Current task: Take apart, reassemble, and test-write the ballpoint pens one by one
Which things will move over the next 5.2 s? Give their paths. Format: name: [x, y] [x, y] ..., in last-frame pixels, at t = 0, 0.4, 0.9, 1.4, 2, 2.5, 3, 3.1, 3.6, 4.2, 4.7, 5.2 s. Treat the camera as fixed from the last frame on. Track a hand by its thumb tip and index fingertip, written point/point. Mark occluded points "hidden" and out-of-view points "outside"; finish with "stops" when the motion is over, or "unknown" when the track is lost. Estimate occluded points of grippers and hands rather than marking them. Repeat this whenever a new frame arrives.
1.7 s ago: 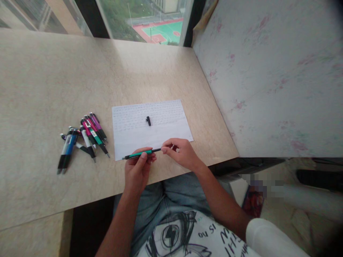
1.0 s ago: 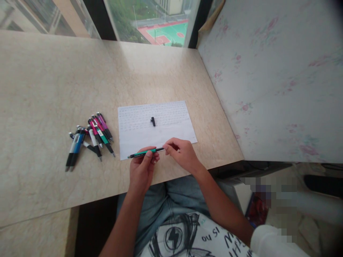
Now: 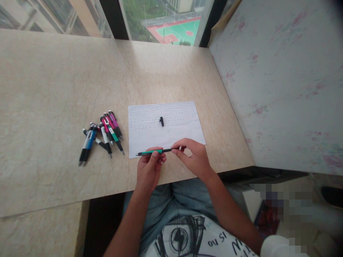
green pen barrel with clip: [151, 152] [149, 153] [147, 152] [143, 152] [144, 152] [146, 151] [150, 153] [149, 153] [147, 152] stops
thin black pen tube: [169, 150] [167, 151] [176, 149] [184, 145] [169, 119] [166, 122] stops
thin pen ink refill: hidden hidden [165, 151] [161, 149] [162, 150] [164, 149] [165, 150] [166, 150] [166, 149] [165, 149] [172, 153] [174, 125]
left hand: [157, 153]/[160, 150] [156, 152]/[158, 150] [151, 151]/[155, 150] [147, 151]/[151, 150] [148, 151]/[153, 149] [150, 151]/[154, 149] [159, 153]/[159, 148] [160, 153]/[159, 149] [155, 152]/[156, 149] stops
right hand: [174, 150]/[174, 151] [171, 150]/[170, 150] [181, 150]/[179, 150] [191, 147]/[189, 145] [169, 120]/[167, 119] [175, 126]/[167, 132] [173, 150]/[170, 151] [173, 151]/[170, 152] [182, 131]/[180, 130] [172, 131]/[168, 138] [185, 156]/[183, 158] [178, 131]/[177, 130]

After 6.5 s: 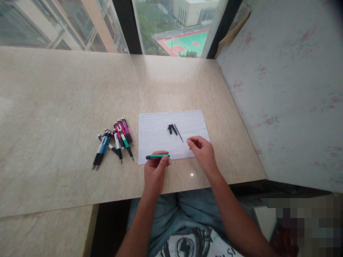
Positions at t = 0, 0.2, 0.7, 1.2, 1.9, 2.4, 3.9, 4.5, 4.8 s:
green pen barrel with clip: [158, 156] [158, 157] [159, 156] [168, 157] [181, 142] [182, 131] [164, 148] [160, 150] [161, 148]
left hand: [167, 157]/[167, 154] [167, 157]/[167, 155] [167, 157]/[167, 155] [176, 158]/[174, 156] [172, 156]/[169, 151] [168, 158]/[169, 155] [167, 151]/[168, 151] [163, 153]/[164, 152] [163, 153]/[163, 148]
right hand: [188, 141]/[187, 142] [183, 133]/[181, 133] [186, 132]/[184, 134] [176, 155]/[171, 155] [188, 150]/[185, 148] [193, 141]/[192, 141] [174, 154]/[170, 150] [180, 132]/[178, 132] [181, 131]/[179, 132]

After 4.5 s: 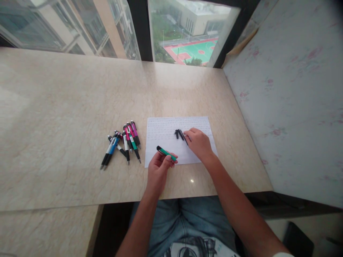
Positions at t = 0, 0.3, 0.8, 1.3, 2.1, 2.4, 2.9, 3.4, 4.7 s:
green pen barrel with clip: [167, 153] [168, 151] [164, 152] [160, 153] [156, 154] [155, 154] [155, 154] [162, 154] [161, 153]
thin pen ink refill: [184, 138] [184, 138] [184, 138] [184, 138] [184, 138] [183, 137] [185, 161] [178, 159] [177, 155]
left hand: [170, 156]/[171, 156] [171, 156]/[170, 152] [166, 157]/[167, 152] [163, 154]/[164, 155] [157, 155]/[159, 154] [157, 155]/[158, 154] [158, 155]/[158, 154] [168, 156]/[166, 154] [165, 156]/[165, 152]
right hand: [187, 136]/[184, 136] [187, 135]/[185, 137] [185, 138]/[182, 136] [185, 144]/[181, 143] [186, 145]/[185, 144] [189, 142]/[189, 144] [199, 164]/[196, 166] [188, 161]/[185, 161] [185, 137]/[183, 137]

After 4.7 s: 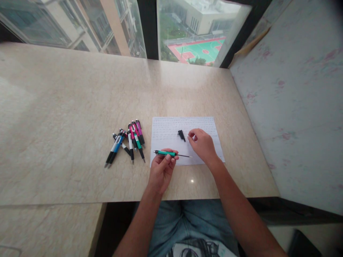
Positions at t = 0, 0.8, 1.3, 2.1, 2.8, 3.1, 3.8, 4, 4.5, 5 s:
thin black pen tube: [183, 136] [183, 136] [183, 136] [191, 135] [196, 158] [191, 156] [188, 157] stops
left hand: [171, 156]/[171, 153] [171, 156]/[170, 152] [175, 157]/[174, 154] [170, 154]/[169, 151] [170, 154]/[169, 151] [172, 154]/[170, 152] [176, 158]/[176, 154] stops
right hand: [190, 138]/[188, 138] [196, 159]/[197, 159] [190, 159]/[191, 159] [197, 140]/[195, 141] [206, 160]/[202, 158] [201, 161]/[197, 159] [194, 155]/[193, 164] [190, 157]/[190, 162] [190, 157]/[189, 159] [191, 159]/[191, 165]

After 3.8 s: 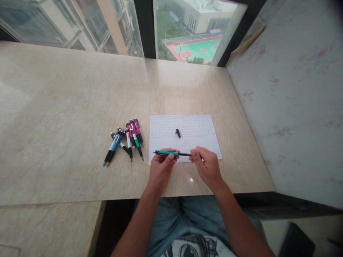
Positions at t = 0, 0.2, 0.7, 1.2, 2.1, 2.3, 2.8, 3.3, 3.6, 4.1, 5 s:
black rubber pen grip: [178, 133] [178, 133] [178, 133] [178, 133] [178, 133] [178, 133] [199, 149] [199, 160] [190, 158] [185, 155] [187, 154]
small silver pen tip cone: [176, 132] [176, 132] [176, 132] [176, 132] [176, 132] [176, 132] [176, 132] [176, 132] [176, 132] [176, 132] [194, 154]
right hand: [192, 152]/[191, 161] [187, 154]/[188, 159] [188, 154]/[187, 156] [188, 156]/[189, 162] [186, 138]/[185, 135] [177, 137]/[178, 126] [203, 151]/[199, 149] [203, 163]/[198, 158] [193, 161]/[190, 155] [177, 132]/[174, 131] [195, 157]/[193, 155]

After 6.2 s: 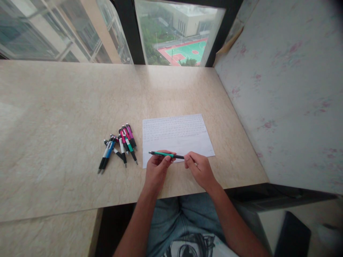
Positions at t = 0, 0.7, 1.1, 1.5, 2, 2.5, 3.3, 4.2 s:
green pen barrel with clip: [162, 154] [169, 154] [229, 148] [226, 133] [204, 135] [206, 136] [212, 135] [222, 131]
black rubber pen grip: [180, 157] [179, 163] [209, 142] [209, 133] [200, 151] [200, 151] [203, 147] [218, 147]
small silver pen tip cone: hidden hidden [200, 140] [203, 133] [197, 159] [197, 158] [198, 154] [217, 155]
left hand: [170, 157]/[169, 154] [177, 162]/[175, 158] [178, 161]/[179, 158] [177, 161]/[180, 158] stops
right hand: [186, 157]/[187, 168] [179, 166]/[179, 165] [208, 145]/[205, 143] [209, 127]/[206, 133] [195, 144]/[206, 125] [197, 143]/[210, 126] [204, 140]/[210, 128] [212, 135]/[208, 134]

